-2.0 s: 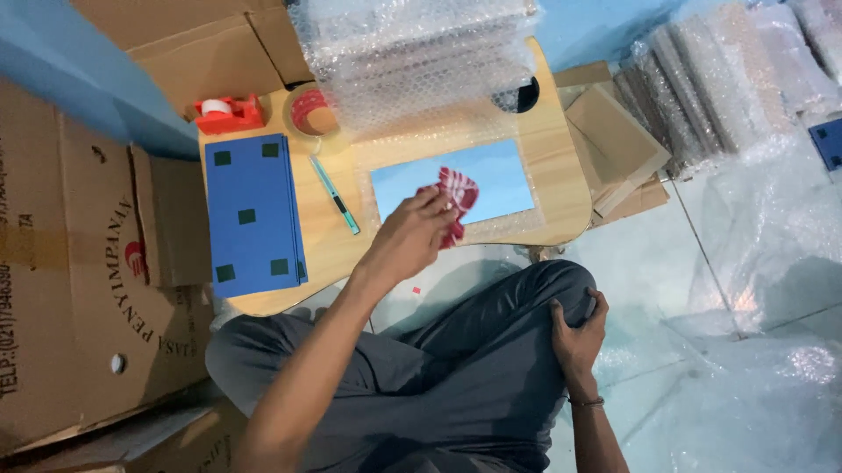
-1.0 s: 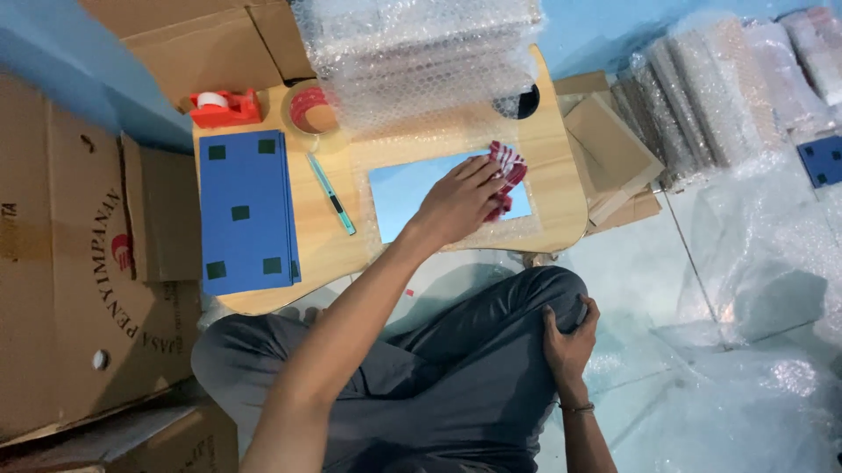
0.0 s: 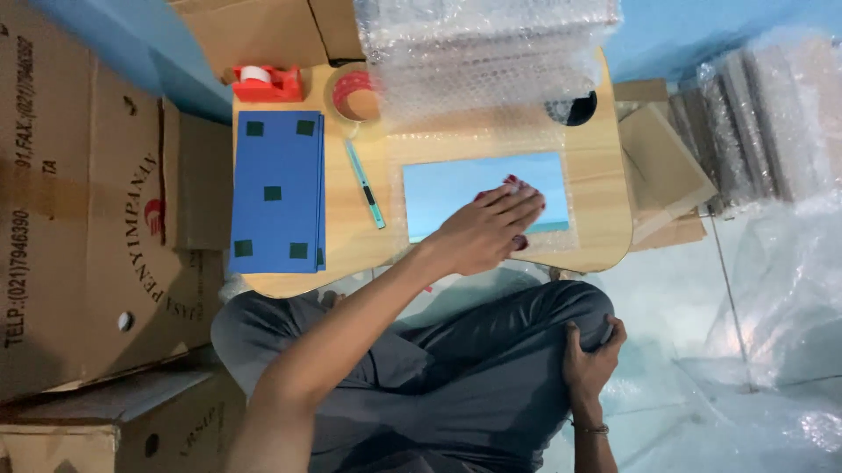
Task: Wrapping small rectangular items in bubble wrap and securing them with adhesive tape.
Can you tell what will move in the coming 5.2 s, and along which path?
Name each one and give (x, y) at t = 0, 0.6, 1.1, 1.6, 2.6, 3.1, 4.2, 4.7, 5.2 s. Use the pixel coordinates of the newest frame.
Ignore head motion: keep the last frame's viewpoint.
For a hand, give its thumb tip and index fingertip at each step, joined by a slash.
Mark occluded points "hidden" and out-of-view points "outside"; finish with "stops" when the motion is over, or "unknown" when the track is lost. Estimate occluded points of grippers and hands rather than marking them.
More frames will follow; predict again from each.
red and white patterned cloth: (513, 208) (503, 184) (489, 204) (462, 189) (484, 192) (524, 203) (506, 186) (507, 190) (485, 201)
left hand: (521, 241)/(535, 204) (512, 205)/(527, 171) (496, 246)/(511, 212) (447, 215)/(481, 189) (498, 214)/(514, 180) (531, 226)/(550, 196) (514, 203)/(536, 175) (509, 210)/(533, 183) (501, 223)/(517, 193)
right hand: (571, 327)/(608, 316) (573, 327)/(607, 316) (463, 287)/(485, 245) (429, 251)/(431, 212) (575, 194)/(593, 166) stops

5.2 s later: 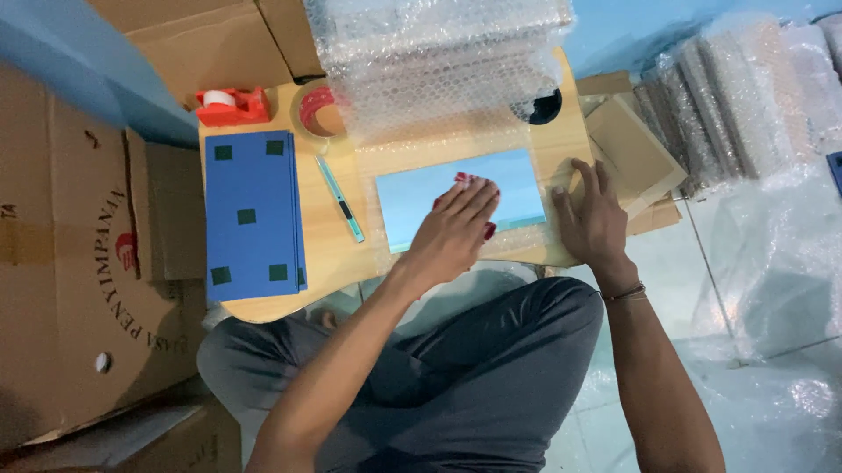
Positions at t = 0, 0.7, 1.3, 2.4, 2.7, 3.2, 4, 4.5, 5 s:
red and white patterned cloth: (468, 206) (443, 204) (422, 198) (438, 203) (416, 208) (498, 177) (521, 200) (499, 192) (505, 193)
left hand: (486, 227)/(499, 196) (454, 226)/(471, 192) (440, 215)/(451, 181) (450, 217)/(462, 185) (435, 228)/(443, 191) (508, 192)/(522, 162) (527, 218)/(547, 189) (506, 210)/(527, 187) (510, 208)/(536, 189)

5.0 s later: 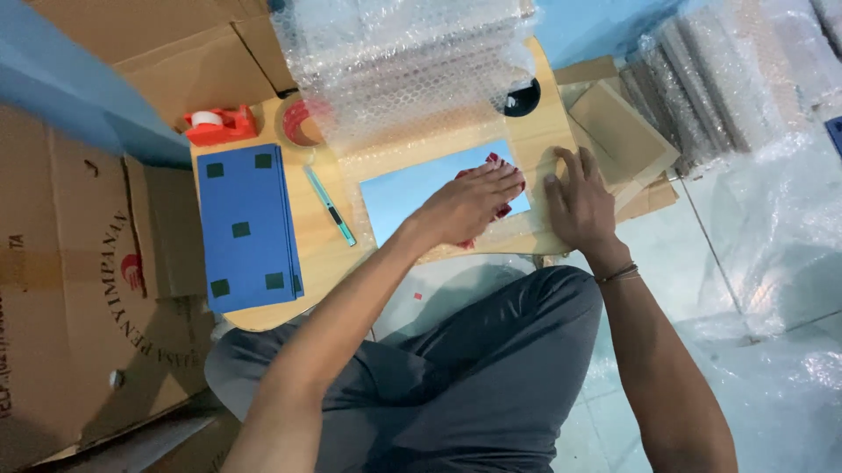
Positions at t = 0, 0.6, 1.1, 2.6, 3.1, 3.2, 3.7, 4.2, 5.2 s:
red and white patterned cloth: (491, 188) (433, 193) (399, 227) (497, 207) (435, 193) (434, 203) (383, 206) (387, 222) (442, 202)
left hand: (497, 202)/(521, 182) (442, 208)/(462, 184) (405, 244)/(428, 220) (496, 220)/(525, 199) (439, 209)/(460, 185) (436, 217)/(456, 192) (394, 218)/(404, 184) (395, 237)/(403, 202) (448, 191)/(452, 185)

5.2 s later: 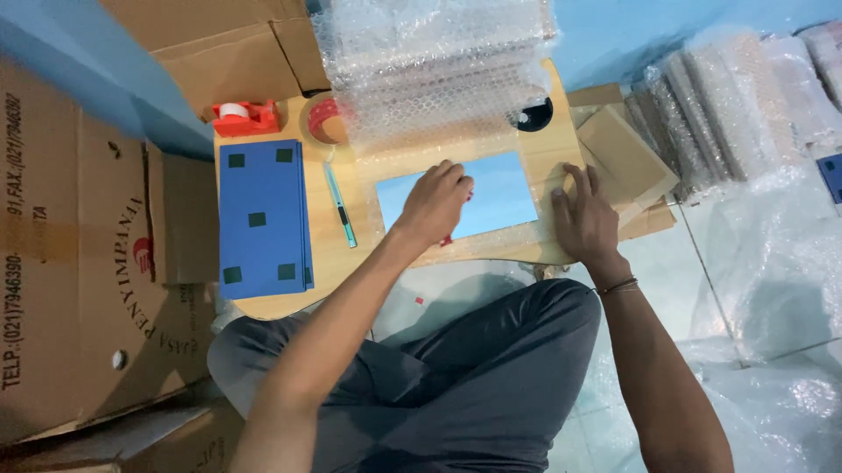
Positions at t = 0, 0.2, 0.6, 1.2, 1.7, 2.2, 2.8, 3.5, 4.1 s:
red and white patterned cloth: (457, 204) (489, 211) (490, 199) (502, 208) (461, 260) (326, 292) (245, 241) stops
rectangular mirror with blue backing: (457, 200) (457, 200) (457, 200) (457, 200) (457, 200) (457, 200) (457, 200) (452, 203) (449, 218)
left hand: (462, 194)/(466, 189) (504, 183)/(504, 182) (506, 181)/(508, 182) (508, 202)/(515, 209) (471, 247)/(482, 251) (325, 270)/(347, 258) (358, 225)/(340, 190) (411, 254)/(406, 177) (416, 287)/(415, 240)
right hand: (558, 191)/(564, 166) (559, 190)/(565, 165) (557, 190)/(564, 166) (558, 189)/(565, 166) (560, 190)/(566, 166) (560, 190)/(566, 166) (552, 194)/(557, 179) (530, 226)/(537, 216) (500, 286)/(508, 257)

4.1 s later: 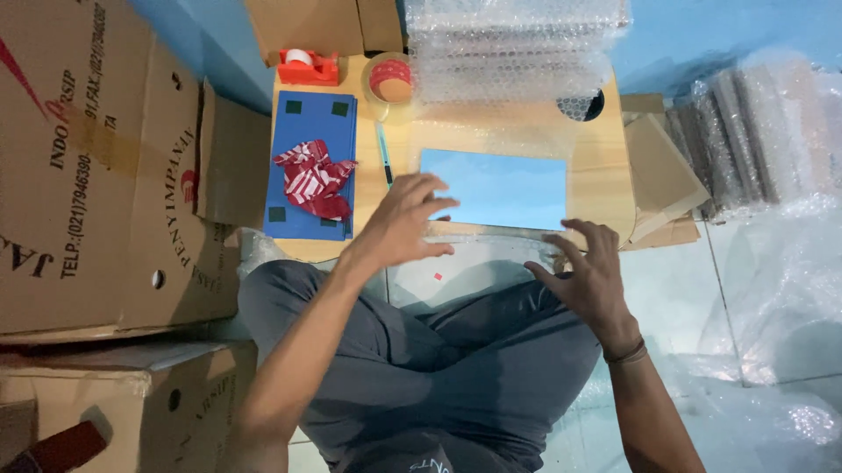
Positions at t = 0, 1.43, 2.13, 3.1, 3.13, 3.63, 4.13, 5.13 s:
rectangular mirror with blue backing: (493, 189) (486, 187) (519, 153) (531, 187) (531, 188) (525, 166) (488, 189) (496, 180)
left hand: (450, 252)/(456, 206) (432, 226)/(454, 148) (469, 138)/(472, 115) (421, 204)/(497, 189) (424, 205)/(496, 189) (428, 229)/(474, 135) (430, 235)/(465, 145) (439, 226)/(459, 140)
right hand: (530, 263)/(544, 235) (544, 242)/(552, 153) (584, 165)/(617, 104) (601, 174)/(636, 150) (603, 172)/(636, 149) (611, 218)/(653, 102) (544, 246)/(544, 154) (545, 236)/(553, 141)

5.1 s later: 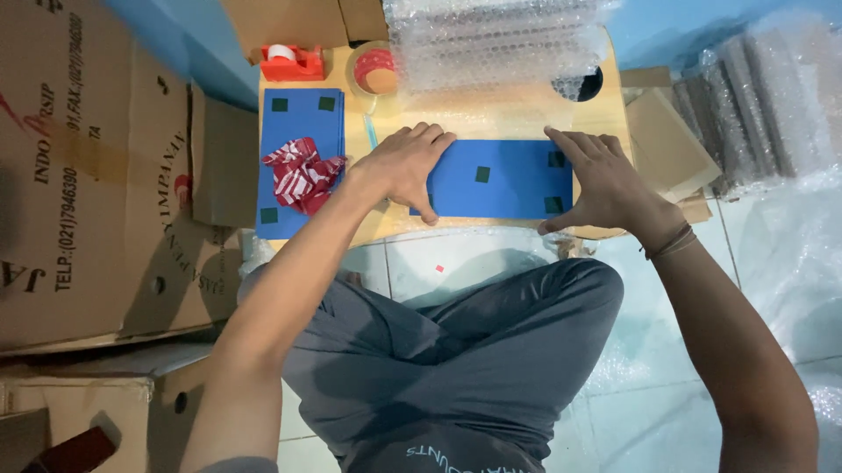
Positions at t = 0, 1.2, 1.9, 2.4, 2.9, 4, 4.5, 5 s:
left hand: (434, 226)/(451, 137) (429, 227)/(451, 140) (428, 230)/(447, 141) (434, 224)/(449, 144) (450, 240)/(454, 213) (453, 208)/(442, 210) (467, 236)/(462, 218) (434, 211)/(438, 197)
right hand: (543, 231)/(548, 133) (542, 228)/(541, 141) (541, 222)/(540, 140) (545, 218)/(550, 138) (512, 227)/(513, 219) (512, 217)/(505, 222) (486, 215)/(504, 208) (486, 213)/(504, 208)

